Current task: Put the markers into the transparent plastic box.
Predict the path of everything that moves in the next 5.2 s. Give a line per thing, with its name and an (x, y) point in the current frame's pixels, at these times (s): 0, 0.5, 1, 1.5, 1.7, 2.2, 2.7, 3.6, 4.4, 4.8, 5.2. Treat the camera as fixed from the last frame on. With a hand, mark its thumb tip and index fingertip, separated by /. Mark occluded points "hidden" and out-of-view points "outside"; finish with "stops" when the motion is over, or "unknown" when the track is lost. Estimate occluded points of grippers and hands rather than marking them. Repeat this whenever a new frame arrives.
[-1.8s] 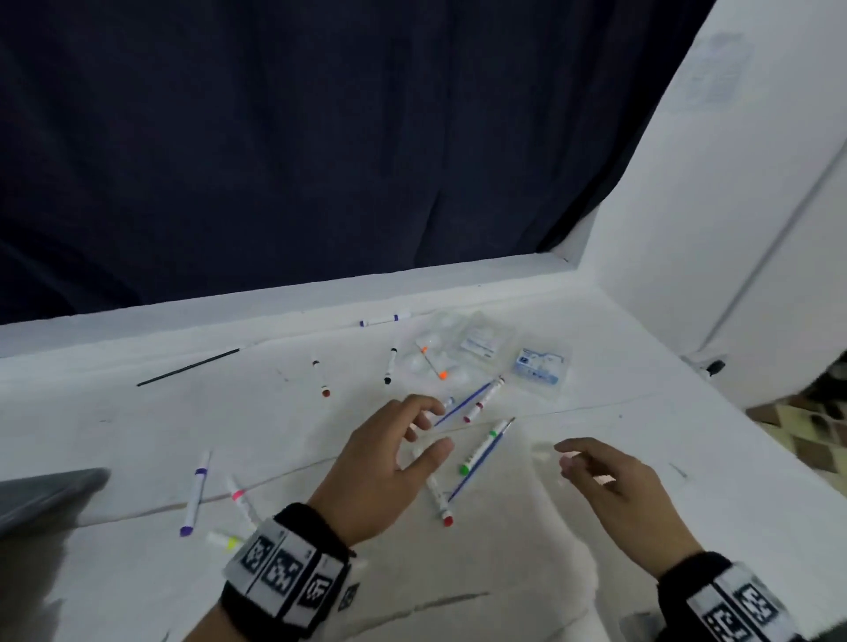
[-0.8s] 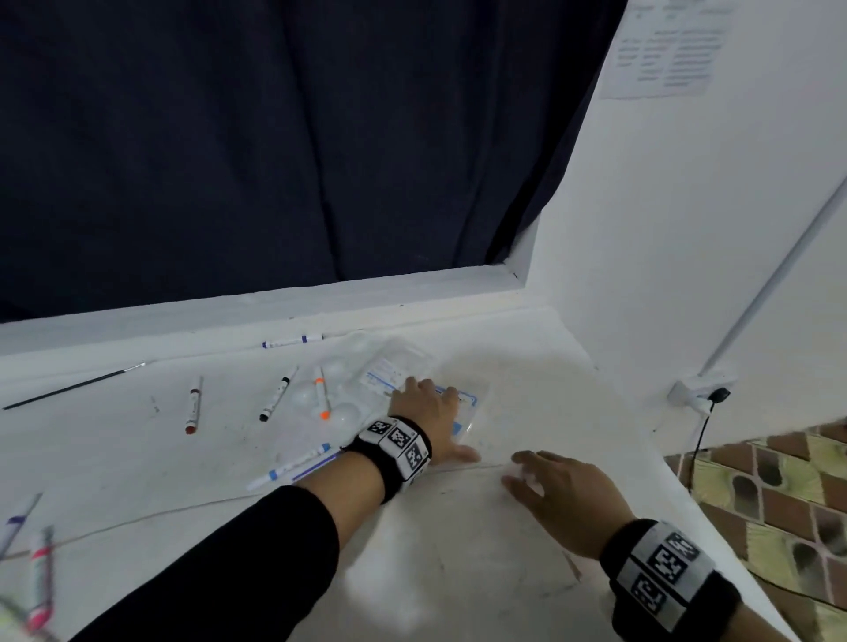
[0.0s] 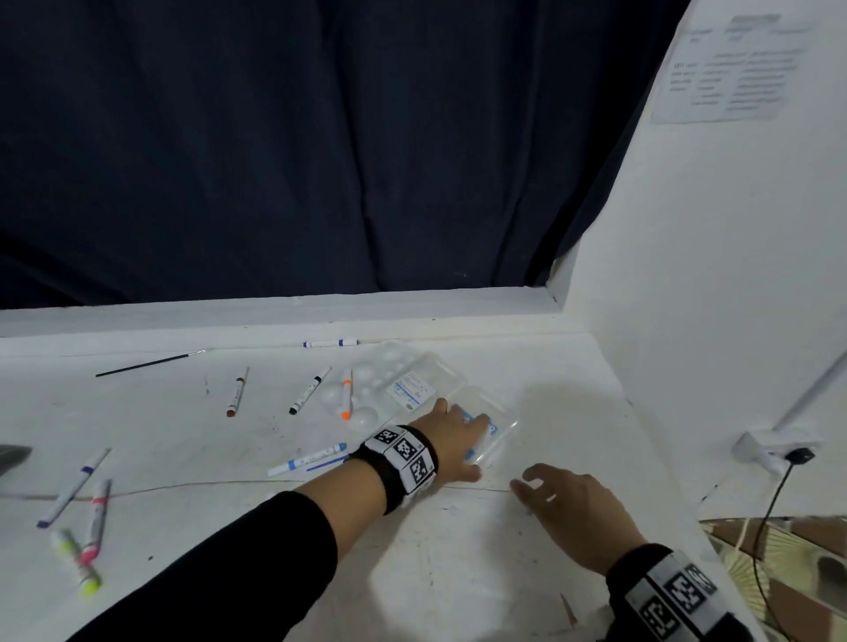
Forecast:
transparent plastic marker box: (447, 404) (453, 388) (413, 334) (184, 544) (62, 638) outside outside stops
yellow marker: (75, 563) (75, 563) (75, 563) (75, 563) (75, 563) (75, 563) (75, 563) outside (111, 607) outside outside
left hand: (479, 473)/(482, 425) (468, 422)/(488, 414) (361, 354)/(379, 310) (145, 611)/(136, 525) outside/(66, 609) outside outside outside outside outside outside
right hand: (512, 478)/(517, 481) (504, 422)/(494, 431) (476, 390)/(471, 371) (333, 504)/(329, 485) (281, 562)/(258, 551) outside outside/(15, 602) outside outside/(92, 583) outside outside

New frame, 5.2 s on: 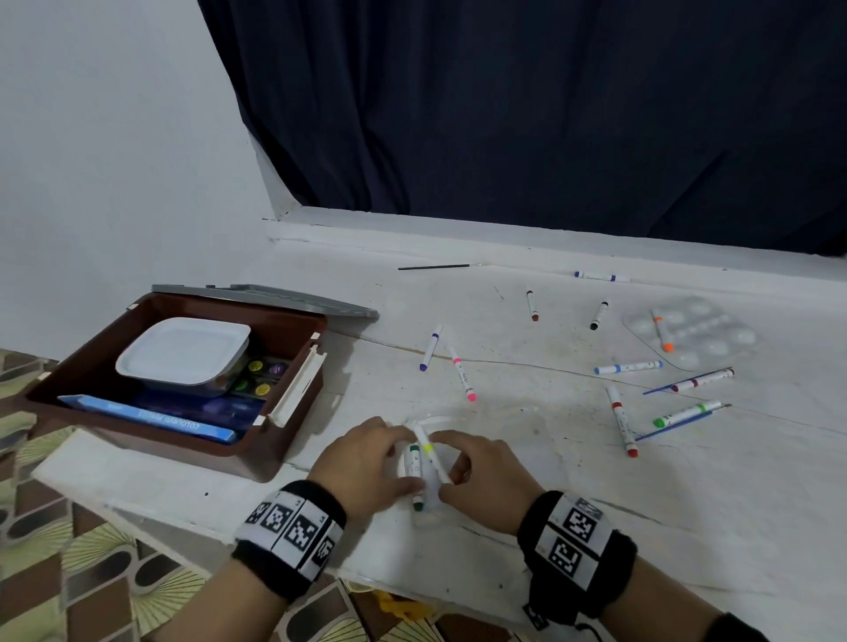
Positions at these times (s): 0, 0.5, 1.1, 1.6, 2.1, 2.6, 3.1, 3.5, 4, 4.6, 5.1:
yellow marker: (433, 457) (428, 478) stops
purple marker: (430, 349) (430, 349) (430, 349) (430, 349) (430, 349) (430, 349) (430, 349) (430, 349) (438, 339) (419, 346) (431, 444)
pink marker: (462, 375) (462, 375) (462, 375) (462, 375) (462, 375) (462, 375) (462, 375) (462, 375) (457, 360) (475, 349) (481, 433)
left hand: (428, 478)/(420, 434) (432, 472)/(413, 420) (418, 431)/(412, 425) (424, 453)/(418, 438) (428, 489)/(415, 427) (426, 500)/(412, 430) (422, 489)/(416, 423) (423, 392)/(431, 373) (435, 357)/(439, 363) (418, 365)/(421, 306) (444, 467)/(435, 398)
right hand: (440, 486)/(423, 434) (434, 487)/(423, 452) (427, 492)/(421, 450) (427, 488)/(421, 447) (434, 485)/(424, 430) (427, 507)/(416, 442) (424, 500)/(419, 437) (471, 395)/(466, 389) (461, 382)/(459, 378) (502, 365)/(484, 362) (478, 439)/(470, 384)

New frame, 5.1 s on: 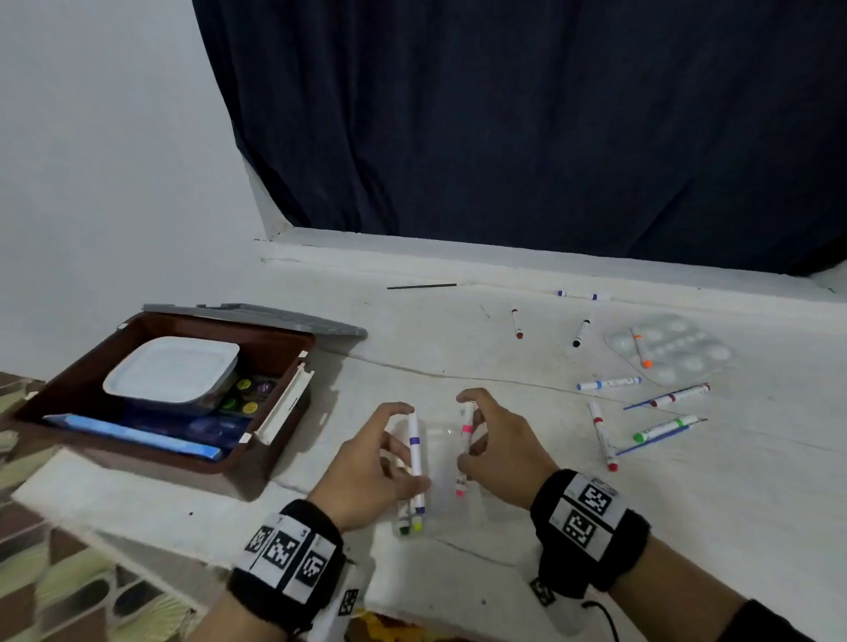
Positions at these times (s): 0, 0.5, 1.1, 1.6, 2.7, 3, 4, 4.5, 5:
purple marker: (416, 461) (426, 494) (426, 488) (424, 491) hidden hidden (440, 494) stops
pink marker: (464, 450) (439, 489) (437, 487) (437, 490) hidden hidden (454, 489) stops
red marker: (603, 436) (603, 436) (603, 436) (603, 436) (603, 436) (610, 448) (482, 425) (452, 475) (455, 481)
light green marker: (666, 428) (666, 428) (666, 428) (666, 428) (666, 428) (662, 429) (556, 407) (485, 454) (469, 460)
left hand: (427, 483)/(419, 415) (450, 502)/(425, 448) (434, 516)/(425, 446) (432, 515)/(421, 440) (596, 427)/(597, 413) (622, 429)/(600, 420) (480, 419)/(478, 384) (462, 477)/(454, 436) (461, 495)/(448, 431)
right hand: (461, 455)/(454, 401) (438, 490)/(435, 428) (432, 498)/(432, 456) (427, 497)/(429, 467) (661, 432)/(642, 418) (664, 437)/(644, 415) (557, 415)/(543, 408) (473, 439)/(476, 420) (455, 436)/(447, 420)

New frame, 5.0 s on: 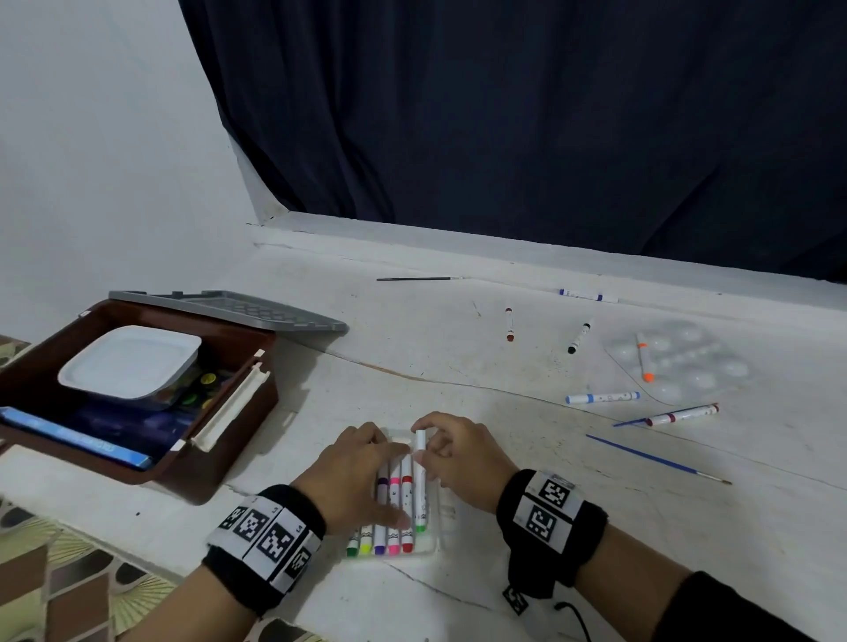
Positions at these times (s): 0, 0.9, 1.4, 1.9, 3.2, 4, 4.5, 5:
red marker: (406, 503) (405, 508) (420, 529) stops
light green marker: (420, 483) (416, 507) (436, 521) stops
light blue marker: (602, 397) (602, 397) (602, 397) (602, 397) (451, 455) (447, 497) stops
dark red marker: (683, 414) (683, 414) (683, 414) (683, 414) (518, 450) (463, 497) stops
left hand: (415, 516)/(413, 442) (409, 519)/(409, 454) (451, 485)/(445, 439) (600, 400)/(613, 384) (457, 429)/(453, 406) (455, 495)/(458, 453) (458, 511)/(451, 442) (458, 513)/(448, 449)
right hand: (416, 451)/(411, 432) (412, 521)/(416, 463) (470, 450)/(463, 417) (699, 433)/(675, 415) (522, 437)/(523, 378) (461, 486)/(447, 437) (450, 525)/(449, 450) (449, 523)/(452, 450)

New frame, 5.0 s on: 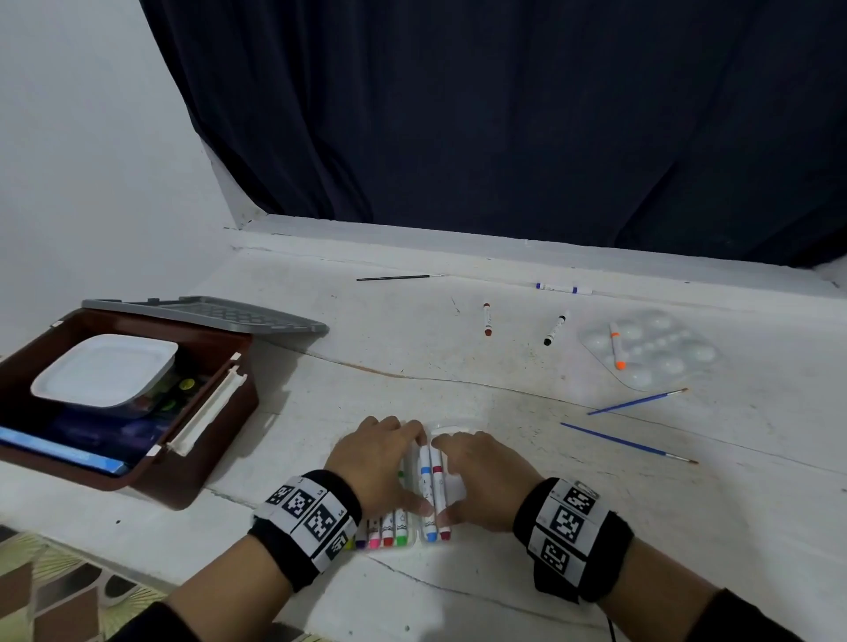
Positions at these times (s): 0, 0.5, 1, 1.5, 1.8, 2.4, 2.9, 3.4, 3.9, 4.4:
brown marker: (487, 318) (487, 318) (487, 318) (495, 302) (493, 324) (461, 338) (451, 473) (455, 493) stops
orange marker: (618, 345) (618, 345) (618, 345) (617, 327) (611, 328) (553, 332) (480, 470) (468, 483) stops
left hand: (436, 504)/(426, 443) (448, 465)/(442, 422) (504, 332)/(503, 321) (497, 320)/(489, 328) (488, 328)/(475, 341) (469, 358)/(465, 297) (461, 483)/(459, 429) (462, 505)/(452, 441) (464, 506)/(453, 446) (465, 508)/(449, 454)
right hand: (428, 514)/(430, 443) (469, 445)/(464, 420) (609, 367)/(606, 357) (612, 341)/(609, 336) (613, 349)/(601, 337) (540, 364)/(547, 287) (470, 484)/(463, 429) (463, 494)/(452, 439) (465, 499)/(458, 452) (462, 496)/(459, 448)

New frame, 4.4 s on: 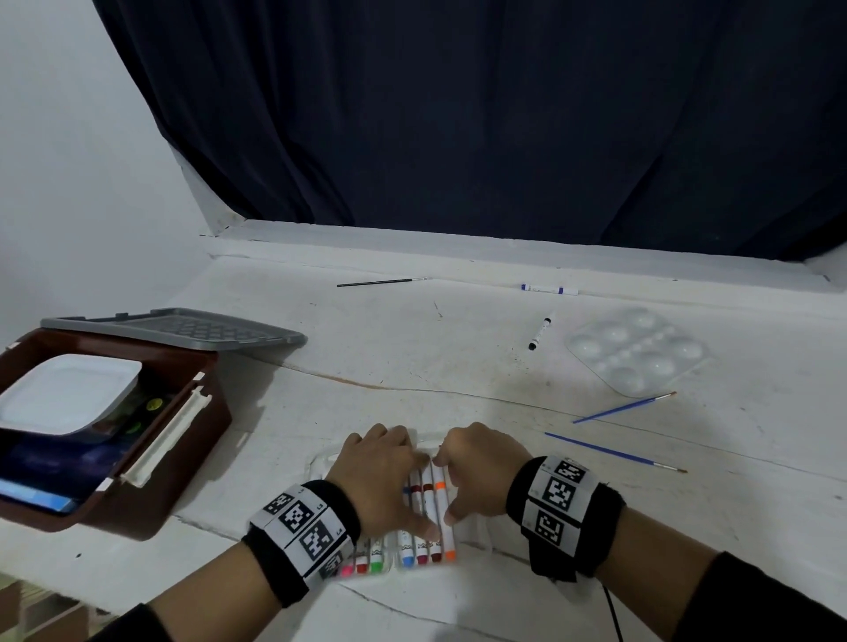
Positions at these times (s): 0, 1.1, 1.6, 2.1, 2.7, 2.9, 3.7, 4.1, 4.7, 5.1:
transparent plastic marker box: (397, 510) (397, 510) (397, 510) (397, 510) (397, 510) (397, 510) (397, 510) (397, 510) (401, 502) (423, 467)
brown marker: (430, 510) hidden hidden hidden (438, 534) (438, 534) (438, 534) (438, 534) (438, 534) hidden
orange marker: (443, 510) hidden hidden hidden (449, 518) (449, 518) (449, 518) (449, 518) (449, 518) (395, 516)
black marker: (540, 332) (541, 321) (502, 269) (425, 307) (449, 496) (453, 503) (456, 507) (457, 507) (457, 506) (418, 514)
dark blue marker: (548, 289) (548, 289) (541, 296) (529, 306) (481, 494) (475, 500) (469, 505) (470, 505) (470, 504) (425, 528)
left hand: (443, 531)/(429, 471) (531, 330)/(543, 324) (500, 282)/(509, 257) (433, 319)/(417, 262) (459, 515)/(456, 441) (470, 519)/(458, 452) (470, 533)/(449, 462) (466, 528)/(451, 459) (327, 565)/(327, 498) (366, 458)/(378, 397)
right hand: (441, 516)/(439, 464) (576, 284)/(568, 281) (565, 295)/(560, 292) (520, 318)/(526, 313) (474, 468)/(479, 444) (467, 475)/(470, 452) (466, 525)/(458, 461) (464, 525)/(455, 455) (463, 528)/(442, 425) (443, 495)/(468, 461)

